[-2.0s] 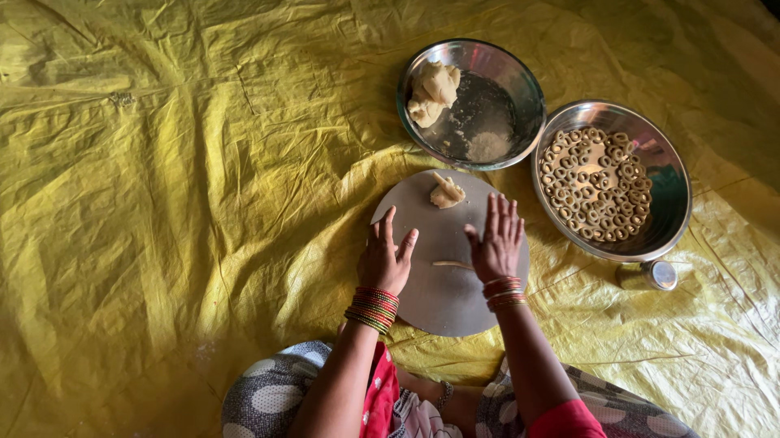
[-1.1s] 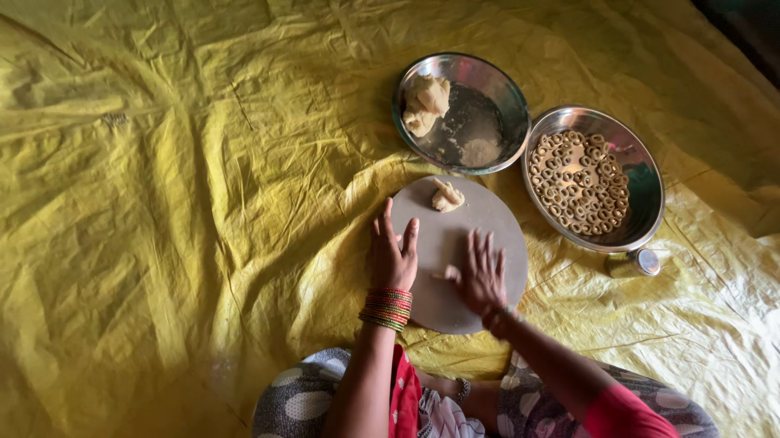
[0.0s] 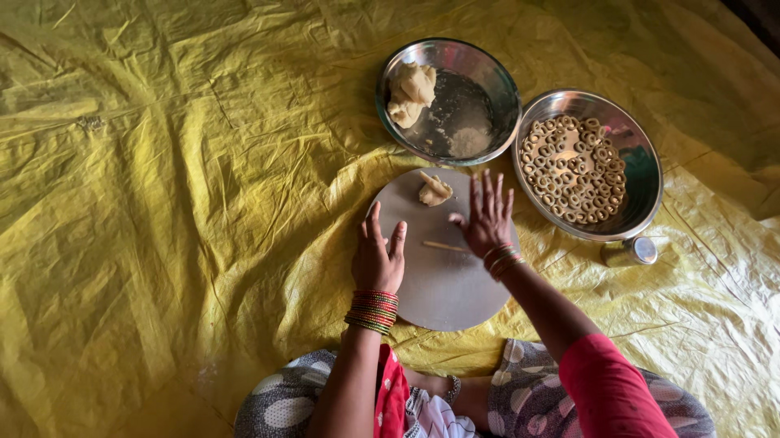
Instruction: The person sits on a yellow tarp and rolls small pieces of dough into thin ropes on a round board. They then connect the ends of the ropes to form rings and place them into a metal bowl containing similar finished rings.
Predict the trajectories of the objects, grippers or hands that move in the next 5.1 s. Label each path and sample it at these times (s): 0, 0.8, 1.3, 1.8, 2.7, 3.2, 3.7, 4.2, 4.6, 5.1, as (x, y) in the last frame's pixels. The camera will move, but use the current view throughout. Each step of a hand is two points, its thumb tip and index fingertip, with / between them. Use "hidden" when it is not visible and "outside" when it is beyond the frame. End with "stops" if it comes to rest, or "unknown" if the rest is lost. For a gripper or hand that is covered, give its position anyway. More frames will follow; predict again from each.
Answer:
thin dough rope: (450, 248) (458, 278) (453, 273) (453, 272) (451, 268) (447, 274) (451, 269) (462, 256) (457, 256) (458, 263)
right hand: (448, 214)/(476, 175) (466, 239)/(495, 200) (458, 247)/(486, 208) (463, 244)/(490, 209) (443, 248)/(467, 208) (440, 257)/(465, 218) (446, 247)/(471, 210) (471, 209)/(500, 177) (454, 242)/(476, 205) (458, 247)/(482, 213)

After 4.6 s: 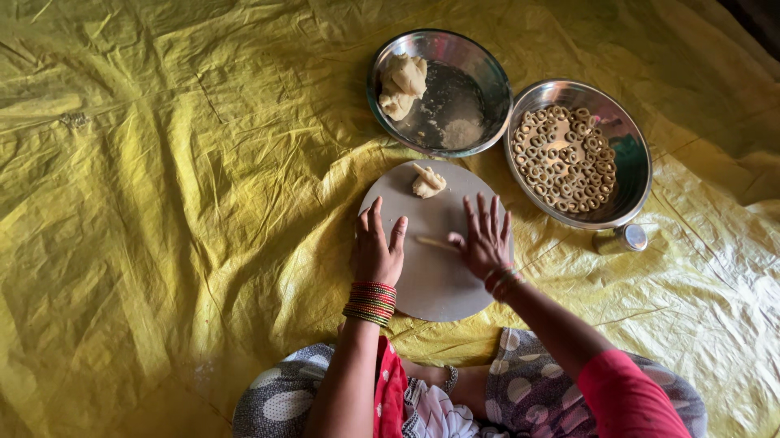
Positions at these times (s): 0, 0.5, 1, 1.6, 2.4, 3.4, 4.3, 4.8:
thin dough rope: (450, 247) (451, 253) (448, 259) (457, 261) (454, 269) (441, 268) (445, 268) hidden
left hand: (404, 219)/(377, 196) (406, 221)/(378, 198) (407, 220)/(380, 198) (409, 221)/(382, 198) (409, 220)/(383, 199) (411, 217)/(384, 196) (409, 216)/(383, 195) (389, 204)/(363, 186)
right hand: (447, 233)/(468, 196) (451, 237)/(474, 203) (450, 250)/(471, 215) (483, 221)/(509, 193) (490, 226)/(514, 200) (441, 261)/(464, 220) (440, 237)/(463, 200) (404, 255)/(420, 207)

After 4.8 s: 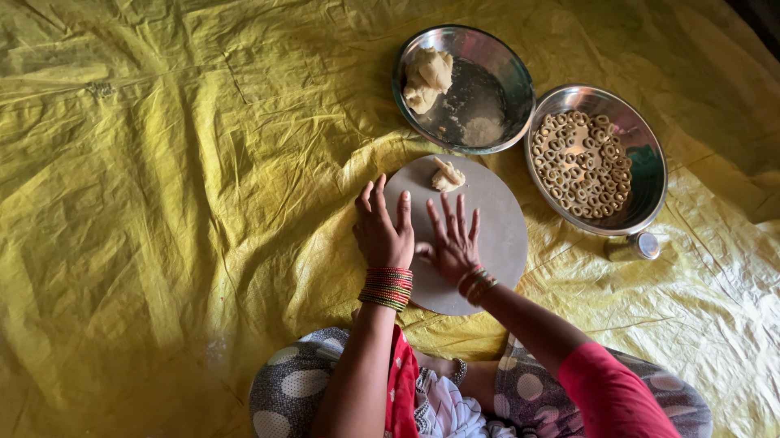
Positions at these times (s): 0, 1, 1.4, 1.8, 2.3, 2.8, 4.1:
thin dough rope: hidden hidden (438, 270) (433, 266) (427, 262) (421, 258) hidden
left hand: (406, 194)/(380, 174) (406, 195)/(379, 176) (403, 194)/(376, 175) (404, 194)/(376, 176) (402, 195)/(374, 176) (403, 195)/(375, 176) (391, 206)/(382, 183)
right hand: (414, 247)/(432, 200) (409, 252)/(425, 206) (407, 214)/(429, 172) (399, 240)/(404, 202) (395, 245)/(410, 193) (405, 224)/(416, 183) (400, 244)/(406, 203)

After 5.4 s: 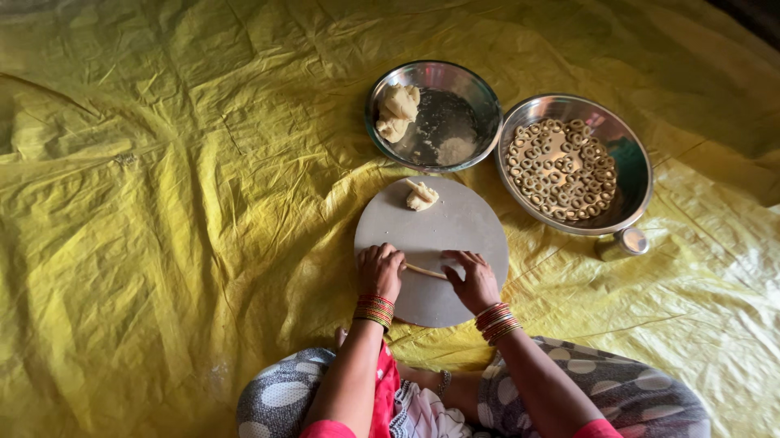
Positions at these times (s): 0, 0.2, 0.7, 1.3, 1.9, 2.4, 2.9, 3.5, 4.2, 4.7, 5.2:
left hand: (400, 260)/(400, 264) (401, 265)/(401, 268) (408, 262)/(410, 255) (418, 253)/(420, 245) (419, 259)/(426, 243) (415, 261)/(430, 244) (407, 264)/(409, 239) (412, 274)/(411, 254) (414, 266)/(413, 250) (413, 267)/(411, 250) (408, 264)/(405, 252)
right hand: (444, 269)/(443, 255) (445, 266)/(446, 250) (433, 274)/(430, 260) (425, 275)/(419, 265) (427, 270)/(418, 268) (426, 273)/(417, 272) (426, 272)/(420, 263) (435, 258)/(430, 252) (427, 272)/(417, 253) (426, 269)/(415, 261) (426, 270)/(419, 262)

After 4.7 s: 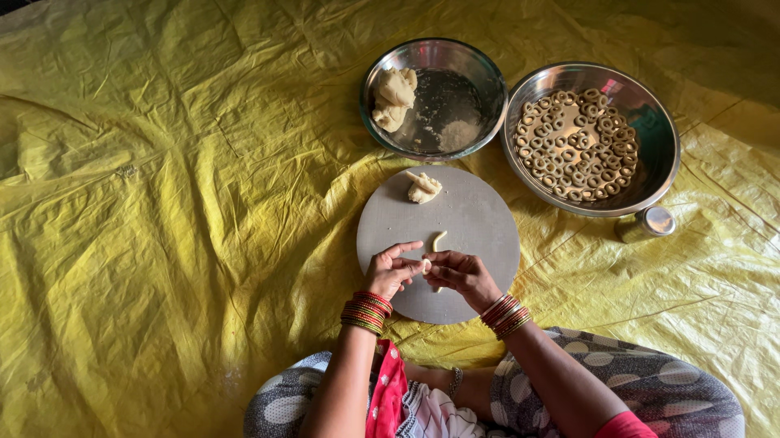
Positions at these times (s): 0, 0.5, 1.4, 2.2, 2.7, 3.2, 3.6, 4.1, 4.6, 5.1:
left hand: (424, 266)/(422, 248) (419, 263)/(417, 249) (424, 267)/(421, 250) (421, 264)/(421, 266) (424, 270)/(423, 272) stops

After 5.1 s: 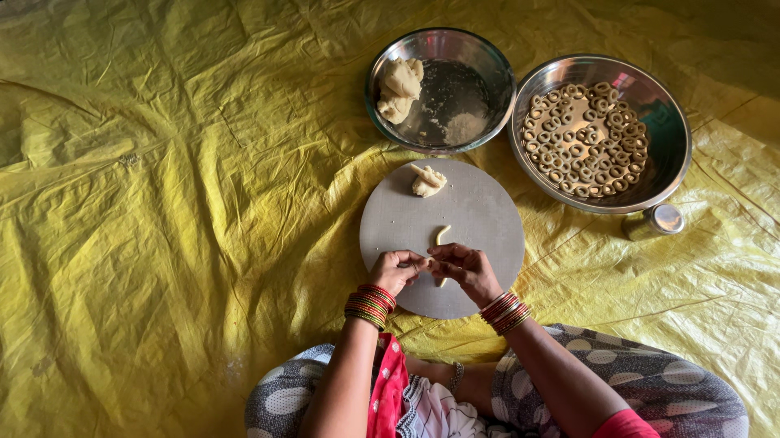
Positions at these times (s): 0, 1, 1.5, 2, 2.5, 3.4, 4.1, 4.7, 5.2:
left hand: (426, 263)/(426, 267) (428, 261)/(427, 265) (424, 245)/(422, 244) (428, 249)/(420, 239) (423, 255)/(418, 248) (441, 256)/(443, 246) (426, 248)/(429, 246) (436, 266)/(433, 267) (432, 265)/(433, 258)
right hand: (438, 265)/(431, 252) (441, 262)/(432, 251) (486, 236)/(480, 224) (615, 92)/(626, 70) (462, 230)/(456, 212) (465, 255)/(451, 228) (444, 268)/(435, 258) stops

